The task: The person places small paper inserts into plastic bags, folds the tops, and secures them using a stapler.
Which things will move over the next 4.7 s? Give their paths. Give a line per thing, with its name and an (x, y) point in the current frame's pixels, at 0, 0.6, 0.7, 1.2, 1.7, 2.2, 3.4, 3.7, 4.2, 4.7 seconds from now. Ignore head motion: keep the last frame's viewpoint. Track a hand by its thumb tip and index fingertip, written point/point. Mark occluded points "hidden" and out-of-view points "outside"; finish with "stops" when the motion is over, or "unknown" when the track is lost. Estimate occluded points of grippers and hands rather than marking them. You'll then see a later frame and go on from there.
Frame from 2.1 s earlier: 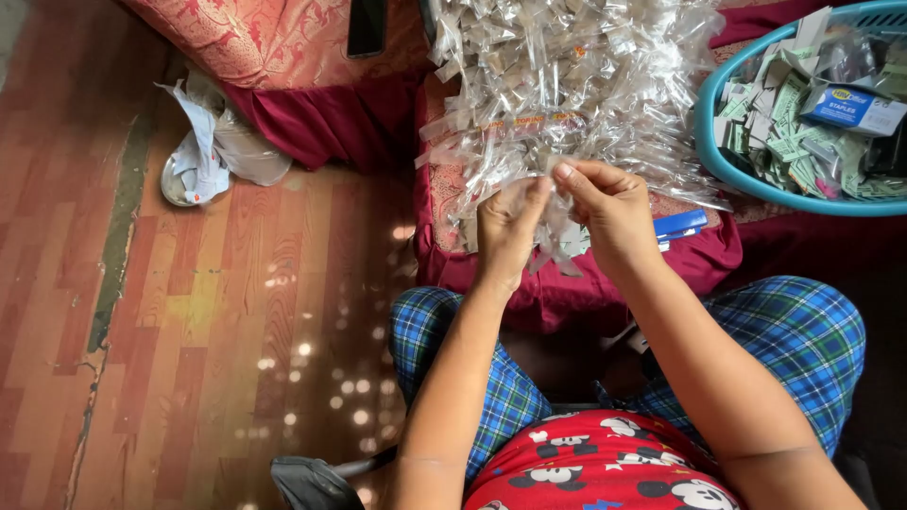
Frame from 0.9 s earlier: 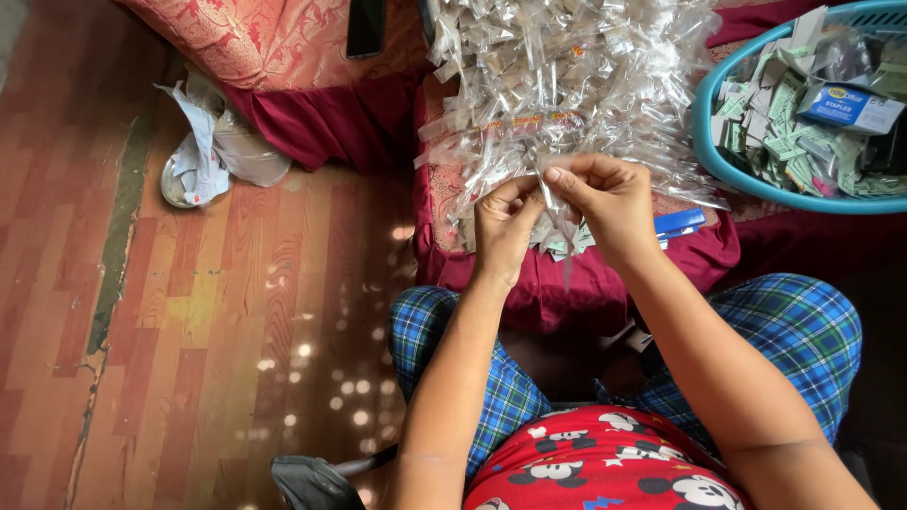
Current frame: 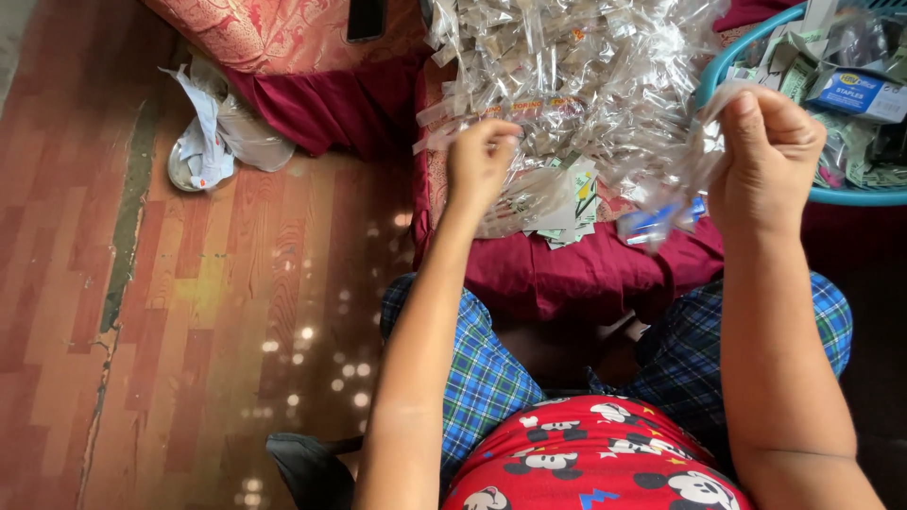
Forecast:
bunch of clear plastic bags: (686, 170) (610, 221) (572, 232) (504, 211) (499, 212) (503, 214) (533, 213) (540, 218) (549, 210) (551, 214)
small paper label card: hidden (482, 131) (470, 138) (489, 136) (508, 148) (497, 139) (525, 161) (529, 158) (536, 154) hidden
blue stapler: (660, 221) (660, 221) (660, 221) (660, 221) (660, 221) (660, 221) (546, 114) (544, 112) (553, 104) (556, 112)
left hand: (510, 140)/(519, 131) (468, 139)/(475, 131) (447, 148)/(449, 135) (463, 151)/(467, 140) (483, 164)/(487, 156) (484, 162)/(467, 200) (520, 167)/(513, 190) (529, 170)/(520, 195) (530, 176)/(531, 179) (535, 180)/(538, 183)
right hand: (738, 98)/(719, 99) (616, 156)/(615, 145) (568, 166)/(567, 158) (481, 158)/(535, 73) (492, 178)/(501, 165) (622, 204)/(631, 164) (559, 64)/(564, 112) (573, 54)/(562, 109) (599, 50)/(564, 89) (600, 54)/(559, 101)

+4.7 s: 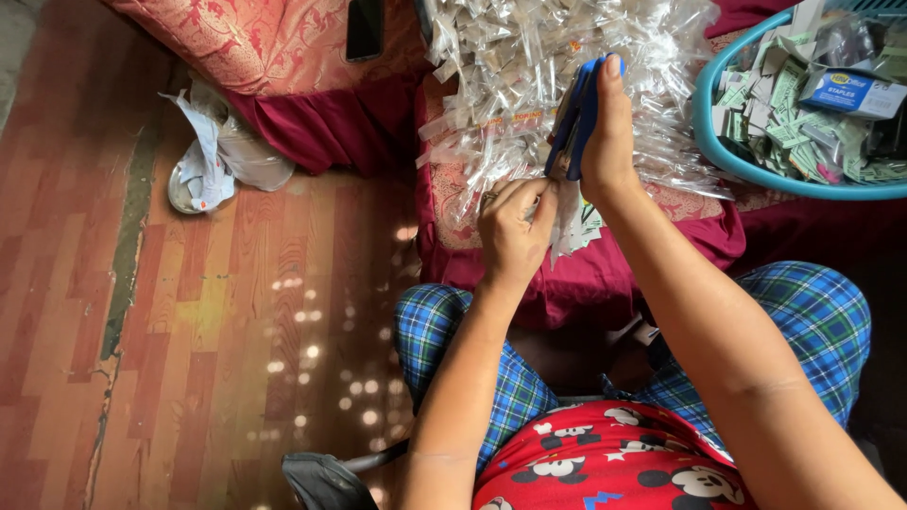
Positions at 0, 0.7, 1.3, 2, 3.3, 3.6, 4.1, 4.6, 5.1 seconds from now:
bunch of clear plastic bags: (567, 220) (555, 232) (533, 211) (510, 231) (506, 206) (510, 216) (489, 249) (494, 242) (500, 234)
small paper label card: hidden hidden (512, 151) (496, 197) (494, 164) (506, 171) hidden hidden hidden
blue stapler: (575, 119) (554, 120) (627, 57) (691, 205) stops
black hole punch: hidden hidden hidden outside hidden (823, 46) (518, 202) (510, 222) (506, 159)
left hand: (549, 187)/(553, 190) (541, 187)/(530, 219) (523, 179)/(500, 222) (460, 177)/(463, 172) (474, 188)/(493, 178) (495, 185)/(505, 182) (486, 181)/(494, 183) (481, 190)/(490, 188) (485, 187)/(498, 177)
right hand: (613, 62)/(571, 109) (596, 68)/(551, 108) (694, 2)/(606, 36) (794, 91)/(780, 79) unknown

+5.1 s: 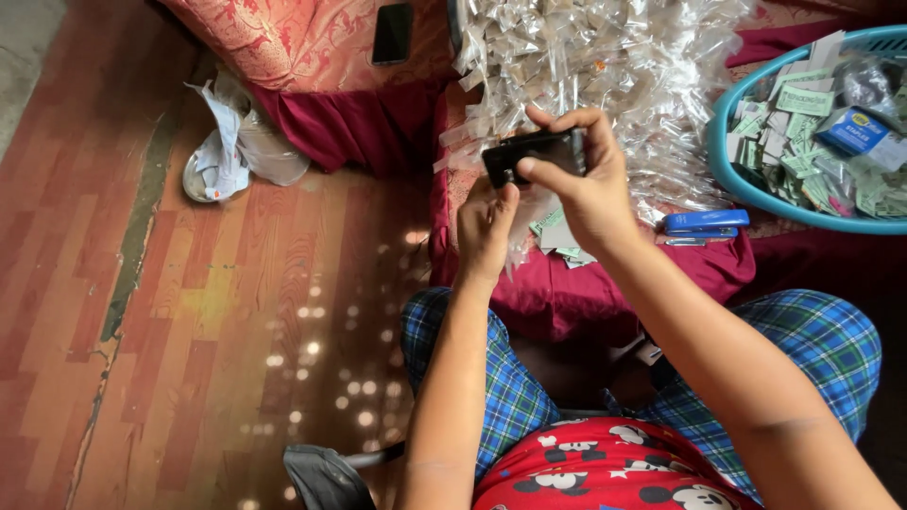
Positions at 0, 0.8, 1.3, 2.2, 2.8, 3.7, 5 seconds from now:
bunch of clear plastic bags: (519, 234) (513, 238) (516, 236) (519, 228) (510, 272) (263, 377) (263, 377)
small paper label card: hidden (525, 191) (525, 200) (530, 194) (424, 203) (276, 339) hidden
black hole punch: (534, 157) (594, 146) (575, 193) (669, 136) (789, 132) (751, 220) (619, 206)
left hand: (508, 186)/(520, 178) (501, 187)/(500, 174) (503, 185)/(499, 179) (502, 184)/(499, 181) (426, 166)/(424, 170) (279, 264)/(257, 242) (491, 147)/(497, 142)
right hand: (527, 163)/(560, 128) (609, 155)/(603, 136) (580, 191)/(578, 182) (686, 135)/(682, 125) (776, 116)/(710, 134) (675, 221)/(680, 215) (538, 153)/(538, 151)

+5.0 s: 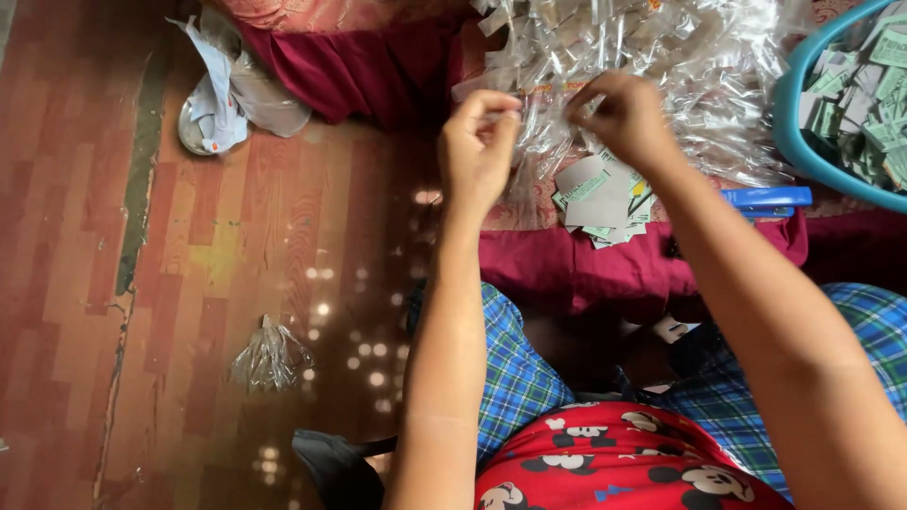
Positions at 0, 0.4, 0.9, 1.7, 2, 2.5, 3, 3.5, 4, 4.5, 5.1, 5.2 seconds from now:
bunch of clear plastic bags: (536, 135) (552, 91) (488, 74) (539, 107) (569, 121) (567, 117) (564, 123) (378, 93) (402, 86) (438, 86) (595, 133) (599, 154)
left hand: (514, 116)/(522, 110) (555, 105)/(567, 99) (495, 86)/(481, 56) (528, 97)/(496, 64) (558, 108)/(557, 78) (576, 117)/(554, 81) (573, 116)/(573, 98) (369, 96)/(371, 87) (377, 70)/(375, 61) (419, 72)/(424, 64) (612, 181)/(618, 173) (627, 191)/(634, 186)
right hand: (568, 118)/(567, 116) (559, 72)/(570, 82) (536, 190)/(516, 182) (592, 56)/(599, 54) (574, 83)/(595, 82) (578, 94)/(580, 91) (572, 88)/(585, 92) (495, 125)/(480, 102) (478, 114)/(466, 100) (654, 12)/(647, 13) (597, 100)/(587, 92) (577, 97)/(571, 94)

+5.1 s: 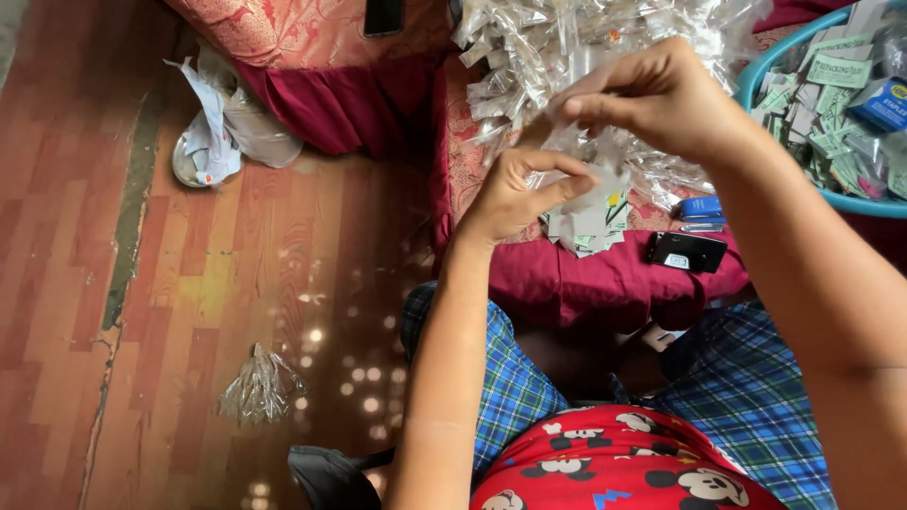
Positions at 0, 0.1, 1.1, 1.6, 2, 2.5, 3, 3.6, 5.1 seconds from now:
bunch of clear plastic bags: (570, 144) (575, 163) (597, 191) (594, 212) (579, 164) (582, 187) (586, 180) (625, 246) (617, 152)
left hand: (589, 186)/(593, 179) (602, 194)/(608, 190) (598, 175)/(605, 166) (603, 210)/(612, 208) (565, 138)/(570, 143) (576, 145)/(582, 151) (588, 154)/(593, 158) (651, 235)/(655, 231) (628, 189)/(627, 190)
right hand: (570, 115)/(560, 109) (552, 113)/(546, 110) (670, 53)/(619, 44) (635, 113)/(636, 113) (608, 129)/(620, 119) (574, 133)/(581, 122) (592, 131)/(595, 130) (675, 34)/(690, 41) (614, 101)/(609, 86)

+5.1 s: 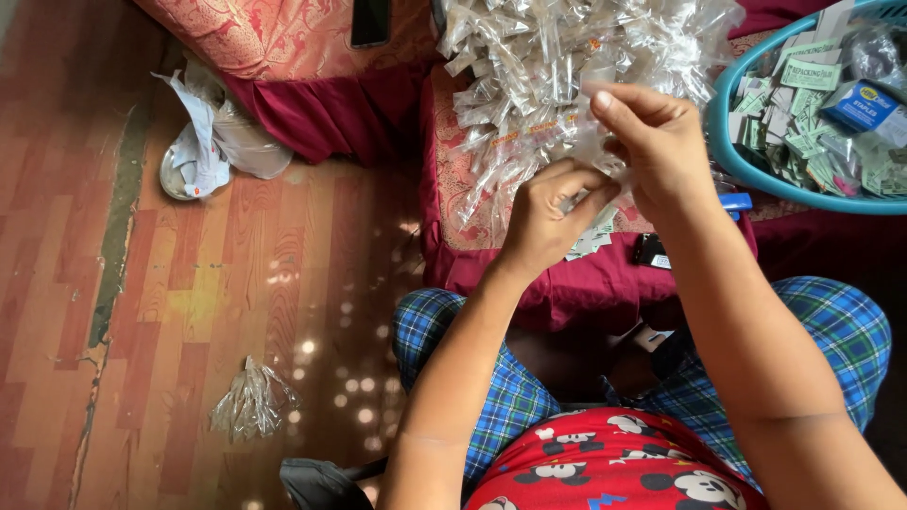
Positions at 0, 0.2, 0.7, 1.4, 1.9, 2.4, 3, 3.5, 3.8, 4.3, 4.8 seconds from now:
bunch of clear plastic bags: (601, 153) (596, 177) (561, 200) (590, 180) (767, 190) (782, 187) (653, 235) (584, 221) (581, 212) (587, 212) (565, 197)
small paper label card: hidden hidden hidden hidden (550, 192) (543, 157) (562, 147) (542, 140) (555, 138) (564, 153) (535, 142)
left hand: (613, 189)/(611, 190) (592, 177)/(588, 173) (554, 147)/(562, 154) (579, 157)/(582, 151) (543, 235)/(560, 216) (533, 164)/(564, 149) (542, 153)/(547, 153) (551, 148)/(547, 152) (546, 151)/(558, 162) (580, 162)/(575, 159) (554, 158)/(553, 159)
right hand: (596, 104)/(591, 90) (632, 79)/(630, 83) (557, 137)/(562, 129) (611, 133)/(611, 127) (829, 107)/(828, 107) (846, 106)/(835, 109) (654, 169)/(653, 163) (576, 149)/(583, 142) (571, 147)/(625, 83) (590, 147)/(597, 148) (645, 186)/(658, 174)

